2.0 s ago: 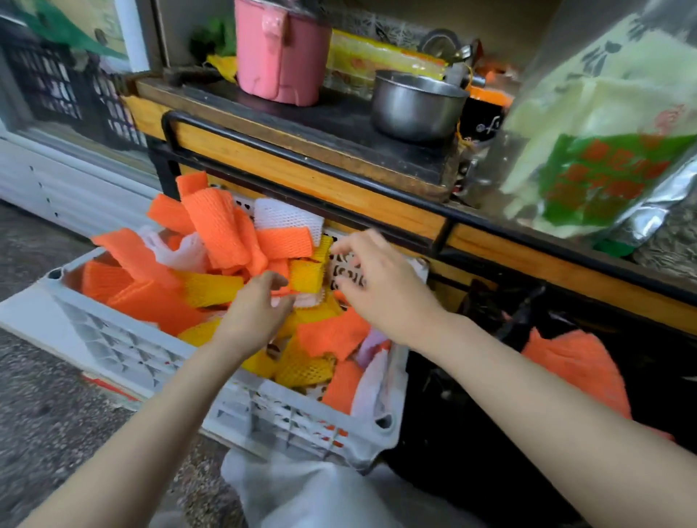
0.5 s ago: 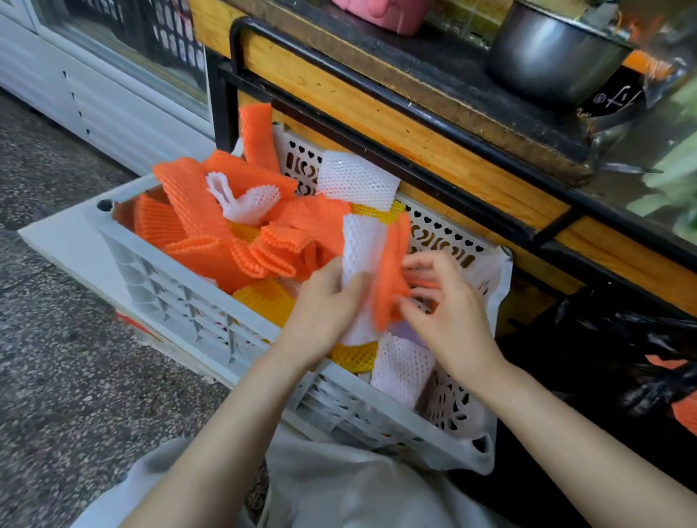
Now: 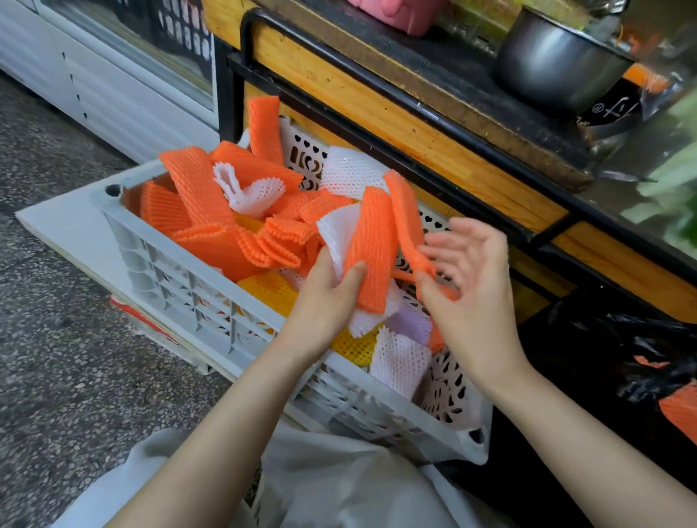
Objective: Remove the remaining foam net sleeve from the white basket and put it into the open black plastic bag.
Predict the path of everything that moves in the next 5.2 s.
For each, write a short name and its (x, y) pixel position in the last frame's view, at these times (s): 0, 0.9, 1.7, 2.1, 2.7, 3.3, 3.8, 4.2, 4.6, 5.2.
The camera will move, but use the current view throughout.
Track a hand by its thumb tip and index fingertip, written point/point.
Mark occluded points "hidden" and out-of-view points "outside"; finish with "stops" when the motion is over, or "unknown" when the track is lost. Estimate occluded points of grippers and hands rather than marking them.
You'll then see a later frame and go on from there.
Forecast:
orange and white foam sleeve bunch: (368, 250) (286, 216) (229, 194) (364, 242) outside outside outside outside outside (611, 388)
open black plastic bag: (610, 392) (610, 392) (610, 392) (610, 392) (610, 392) (610, 392) outside outside outside (640, 515)
left hand: (363, 259)/(366, 240) (301, 238)/(275, 194) (245, 212)/(214, 177) (370, 264)/(352, 229) outside outside (683, 351)/(689, 307) outside outside outside/(692, 328)
right hand: (404, 282)/(437, 226) (306, 247)/(312, 183) (344, 243)/(349, 234) (412, 299)/(421, 253) outside outside outside outside outside (598, 414)/(575, 376)

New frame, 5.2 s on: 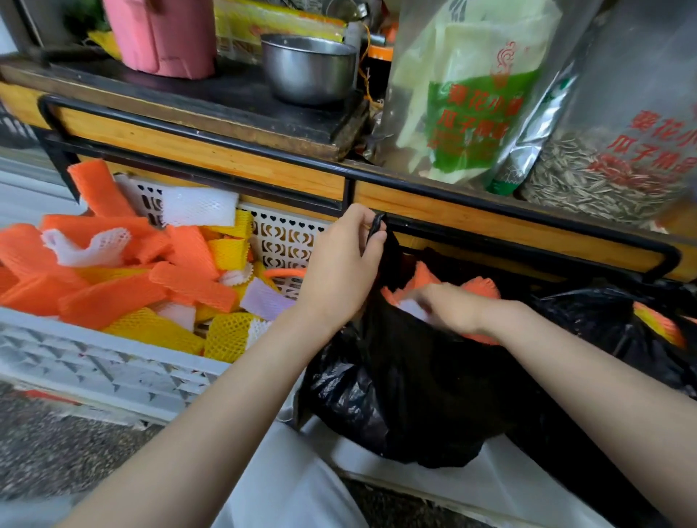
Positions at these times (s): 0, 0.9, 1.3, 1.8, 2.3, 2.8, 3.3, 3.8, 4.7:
lilac, orange and yellow foam sleeve bunch: (265, 300) (265, 300) (252, 297) (258, 314) (166, 238) (112, 240) (102, 240) (137, 245) (162, 257)
left hand: (381, 229)/(379, 232) (214, 258)/(213, 242) (184, 281)/(176, 255) (176, 271)/(171, 263) (160, 245)/(161, 245) (127, 250)/(127, 247) (118, 246)/(118, 241) (156, 255)/(143, 258) (178, 267)/(164, 263)
right hand: (405, 323)/(393, 301) (236, 213)/(234, 193) (241, 314)/(258, 279) (263, 300)/(262, 296) (192, 219)/(194, 223) (186, 258)/(185, 252) (218, 267)/(216, 249) (256, 352)/(253, 342) (253, 204)/(283, 189)

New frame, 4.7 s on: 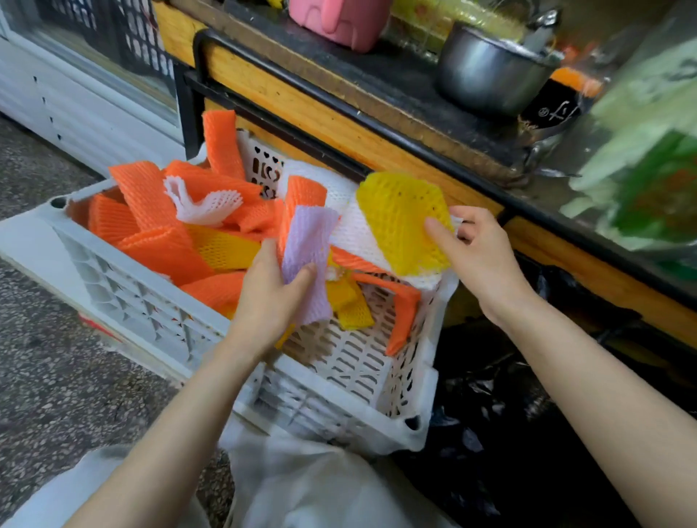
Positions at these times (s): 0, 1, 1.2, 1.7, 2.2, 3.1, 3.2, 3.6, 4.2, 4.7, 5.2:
lilac, orange and yellow foam sleeve bunch: (307, 248) (585, 262) (689, 281) (661, 330) (582, 375) (523, 344) (521, 355) (554, 348) (578, 321) stops
orange and yellow foam sleeve bunch: hidden (294, 234) (294, 234) (294, 234) (294, 234) (294, 234) (294, 234) (294, 234) (294, 234) (295, 231) (308, 215)
open black plastic bag: (523, 419) (523, 419) (523, 419) (523, 419) (544, 465) (541, 479) (538, 484) (524, 489) (519, 339) stops
left hand: (311, 260)/(298, 251) (662, 317)/(563, 257) outside/(654, 266) (648, 337)/(619, 275) (569, 299)/(585, 315) (603, 306)/(608, 321) (607, 309)/(612, 324) (606, 313)/(601, 315) (342, 257)/(337, 236) (301, 245)/(268, 226) (306, 226)/(301, 225)
right hand: (421, 216)/(444, 204) (651, 305)/(642, 290) outside outside (623, 421)/(616, 389) (575, 367)/(554, 344) (571, 375)/(544, 360) (618, 354)/(588, 337) (417, 240)/(411, 220) (332, 261)/(344, 263) (332, 268)/(334, 272)

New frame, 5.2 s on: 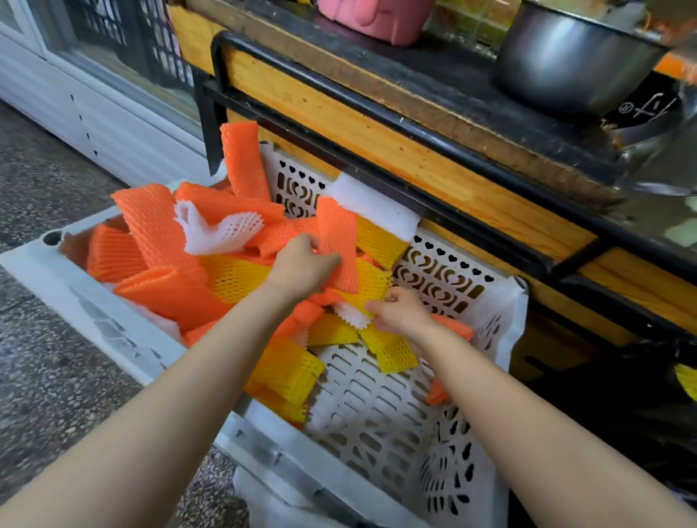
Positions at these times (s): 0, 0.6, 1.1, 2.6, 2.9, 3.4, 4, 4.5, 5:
orange and yellow foam sleeve bunch: (338, 242) (298, 229) (276, 242) (310, 294) (335, 293) (353, 270) (245, 215) (260, 221) (245, 220)
left hand: (335, 256)/(329, 255) (290, 253)/(288, 255) (273, 264)/(268, 265) (311, 273)/(312, 251) (314, 261)/(340, 265) (298, 273)/(314, 291) (256, 244)/(243, 238) (269, 245)/(253, 239) (252, 244)/(238, 240)
right hand: (365, 302)/(367, 308) (350, 323)/(378, 304) (346, 331)/(353, 311) (372, 283)/(374, 249) (334, 325)/(340, 295) (368, 302)/(357, 279) (347, 271)/(360, 250) (346, 305)/(353, 297) (343, 346)/(319, 311)

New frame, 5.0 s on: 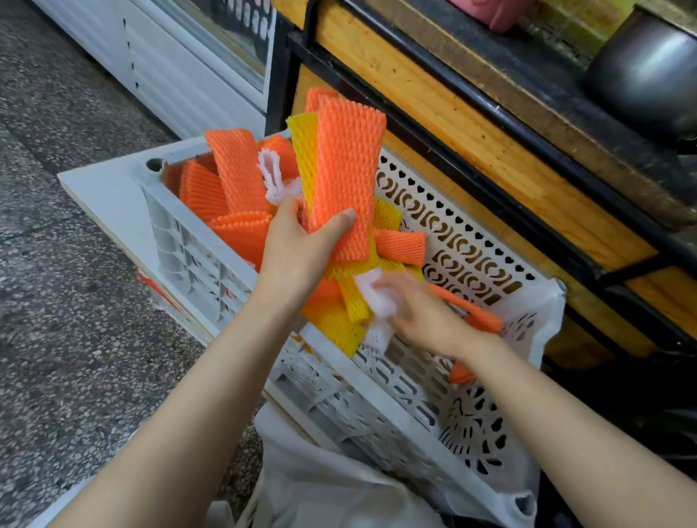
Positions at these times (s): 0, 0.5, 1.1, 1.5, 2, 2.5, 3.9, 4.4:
orange and yellow foam sleeve bunch: (342, 180) (354, 183) (400, 217) (616, 285) outside outside outside hidden
open black plastic bag: (643, 419) (643, 419) (643, 419) (643, 419) (643, 419) outside outside outside
left hand: (348, 203)/(328, 197) (358, 209)/(337, 201) (411, 251)/(383, 241) (638, 339)/(606, 296) unknown
right hand: (391, 314)/(373, 279) (356, 293)/(373, 267) (486, 276)/(503, 255) (612, 375)/(643, 286) outside outside outside outside

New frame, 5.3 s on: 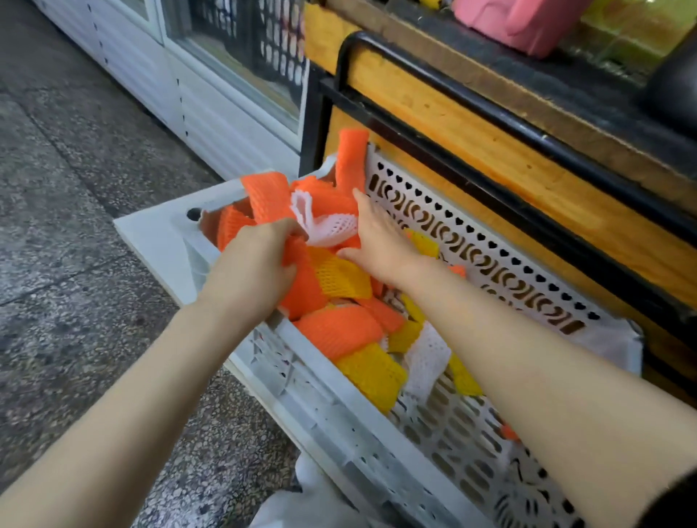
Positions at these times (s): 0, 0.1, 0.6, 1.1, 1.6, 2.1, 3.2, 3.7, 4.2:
orange and white foam sleeve stack: (323, 223) (315, 229) (389, 218) (403, 242) (362, 251) (279, 220) (298, 235) (305, 235) (349, 247)
yellow foam sleeves with an orange sleeve: hidden hidden hidden hidden hidden hidden (389, 297) (371, 342) (439, 240)
left hand: (287, 256)/(305, 230) (292, 252)/(304, 229) (321, 215)/(309, 201) (375, 296)/(373, 253) (360, 259)/(336, 246) (269, 215)/(253, 206) (287, 228)/(274, 226) (295, 229)/(278, 219) (352, 247)/(325, 235)
right hand: (339, 251)/(355, 189) (334, 240)/(341, 197) (442, 234)/(453, 239) (399, 263)/(416, 265) (388, 325)/(375, 264) (339, 283)/(367, 230) (390, 310)/(390, 283) (357, 366)/(364, 319) (424, 270)/(452, 246)

